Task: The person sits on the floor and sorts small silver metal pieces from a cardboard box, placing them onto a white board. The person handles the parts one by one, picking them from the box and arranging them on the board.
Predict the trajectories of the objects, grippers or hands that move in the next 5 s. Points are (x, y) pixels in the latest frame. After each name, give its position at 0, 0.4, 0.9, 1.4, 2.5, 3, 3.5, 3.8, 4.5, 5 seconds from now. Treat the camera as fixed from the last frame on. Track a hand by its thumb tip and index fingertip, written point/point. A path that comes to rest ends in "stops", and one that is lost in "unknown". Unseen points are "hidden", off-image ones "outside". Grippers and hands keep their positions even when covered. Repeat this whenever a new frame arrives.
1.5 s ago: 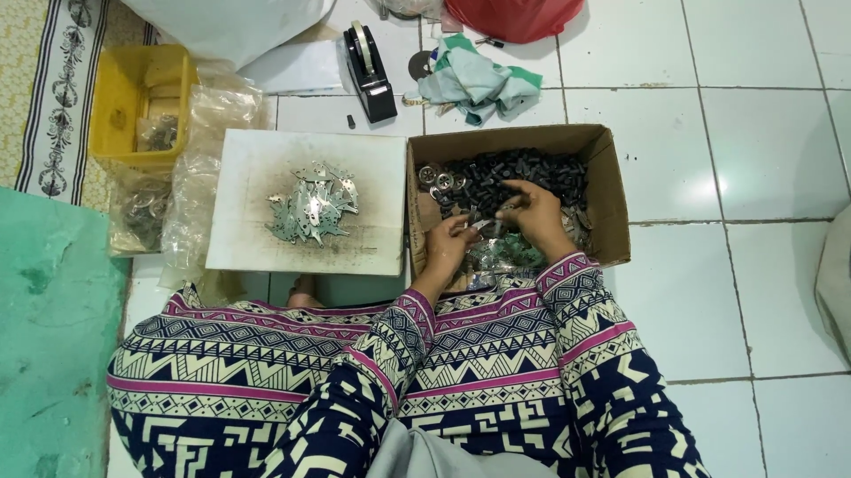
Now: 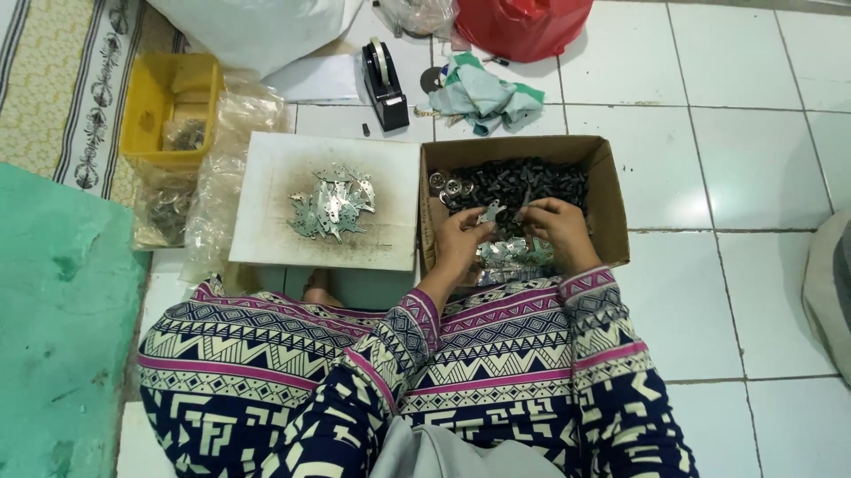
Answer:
bunch of flat silver metal pieces: (489, 212) (442, 215) (342, 196) hidden hidden hidden hidden hidden hidden hidden
left hand: (493, 223)/(482, 208) (443, 230)/(433, 211) (339, 209)/(336, 195) (296, 184)/(298, 174) (495, 267)/(505, 254) (502, 264)/(503, 248) (493, 244)/(498, 234) (504, 249)/(508, 239) (505, 232)/(509, 226) (516, 248)/(509, 230)
right hand: (518, 211)/(523, 208) (445, 221)/(455, 213) (339, 207)/(353, 188) (360, 206)/(351, 185) (553, 263)/(562, 255) (540, 255)/(546, 253) (527, 263)/(532, 257) (538, 272)/(540, 264) (523, 244)/(525, 240) (523, 237)/(523, 233)

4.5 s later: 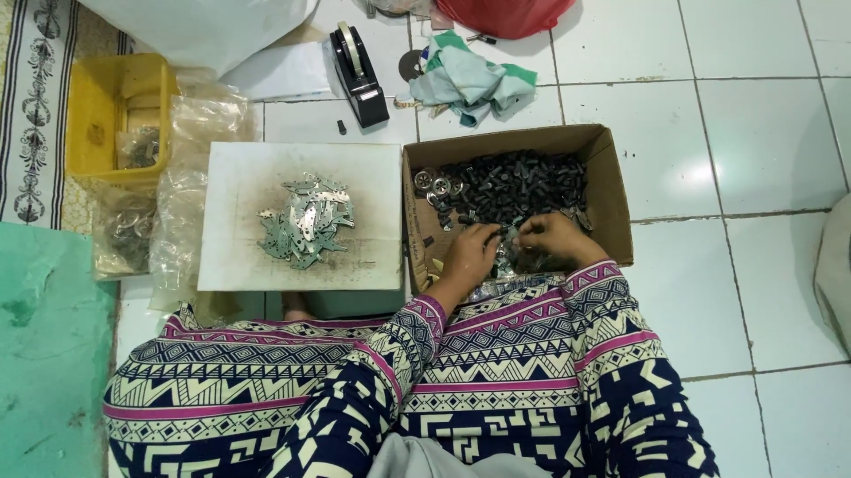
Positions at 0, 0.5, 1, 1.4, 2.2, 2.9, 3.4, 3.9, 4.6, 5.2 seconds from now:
bunch of flat silver metal pieces: hidden (502, 237) (495, 228) (489, 225) (480, 223) (468, 240) (371, 255) (304, 210) hidden hidden
left hand: (495, 236)/(499, 227) (508, 250)/(500, 229) (489, 238)/(488, 220) (495, 235)/(489, 218) (488, 233)/(477, 215) (477, 252)/(459, 224) (373, 267)/(366, 243) (303, 218)/(289, 197) (278, 214)/(273, 196) (473, 275)/(481, 263)
right hand: (515, 246)/(517, 239) (514, 237)/(514, 232) (517, 227)/(520, 222) (505, 227)/(510, 213) (511, 243)/(525, 244) (484, 248)/(487, 231) (374, 264)/(381, 247) (302, 225)/(313, 211) (444, 213)/(446, 197) (541, 265)/(546, 256)

